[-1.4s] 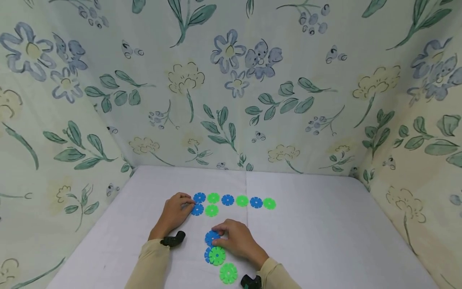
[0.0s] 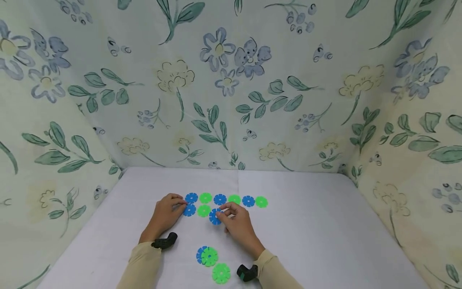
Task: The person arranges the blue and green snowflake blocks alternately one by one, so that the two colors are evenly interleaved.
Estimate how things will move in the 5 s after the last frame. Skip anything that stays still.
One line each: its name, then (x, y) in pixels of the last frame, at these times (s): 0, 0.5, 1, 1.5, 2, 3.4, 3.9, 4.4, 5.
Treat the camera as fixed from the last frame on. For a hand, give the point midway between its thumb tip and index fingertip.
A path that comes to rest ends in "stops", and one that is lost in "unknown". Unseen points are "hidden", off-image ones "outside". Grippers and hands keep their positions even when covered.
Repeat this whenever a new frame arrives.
right hand: (220, 213) (222, 204) (224, 206) (224, 208) (224, 208) (216, 239) (214, 252) (214, 259) (214, 258)

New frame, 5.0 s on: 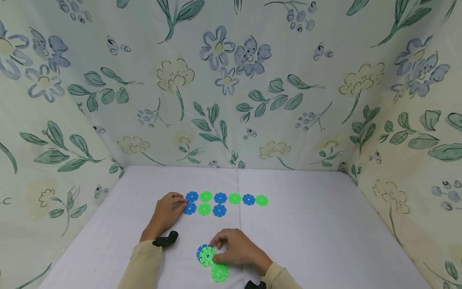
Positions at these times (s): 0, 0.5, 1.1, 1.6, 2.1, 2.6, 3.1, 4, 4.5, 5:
green snowflake block: (208, 256) (209, 255) (210, 255) (211, 253) (213, 244) (225, 216) (233, 204) (235, 212) stops
right hand: (215, 257) (213, 254) (215, 253) (216, 249) (219, 239) (232, 212) (239, 203) (240, 210) stops

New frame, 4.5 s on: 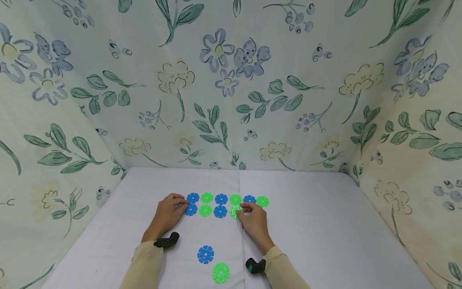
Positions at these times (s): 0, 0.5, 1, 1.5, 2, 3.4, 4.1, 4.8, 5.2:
right hand: (241, 211) (242, 211) (243, 211) (241, 209) (229, 210) (208, 252) (208, 256) (208, 256) (208, 251)

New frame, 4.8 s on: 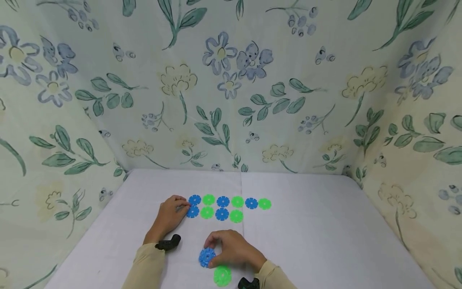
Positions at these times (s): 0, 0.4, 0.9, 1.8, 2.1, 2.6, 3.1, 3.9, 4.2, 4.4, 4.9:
blue snowflake block: (207, 258) (208, 257) (210, 250) (241, 213) (248, 211) (252, 215) stops
right hand: (210, 259) (210, 253) (212, 246) (245, 208) (253, 207) (256, 210) (257, 212) (258, 212) (252, 212) (244, 213) (230, 228)

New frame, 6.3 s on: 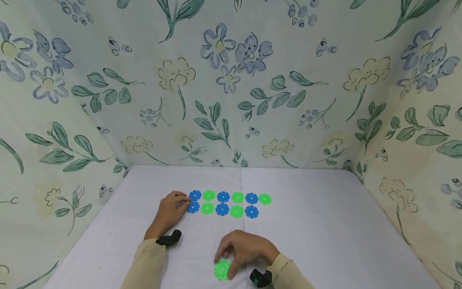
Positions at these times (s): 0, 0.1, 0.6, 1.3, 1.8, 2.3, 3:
green snowflake block: (222, 270) (222, 270) (222, 269) (221, 256) (238, 224) (261, 205) (266, 212)
right hand: (224, 272) (225, 272) (226, 272) (222, 253) (240, 219) (265, 201) (269, 209)

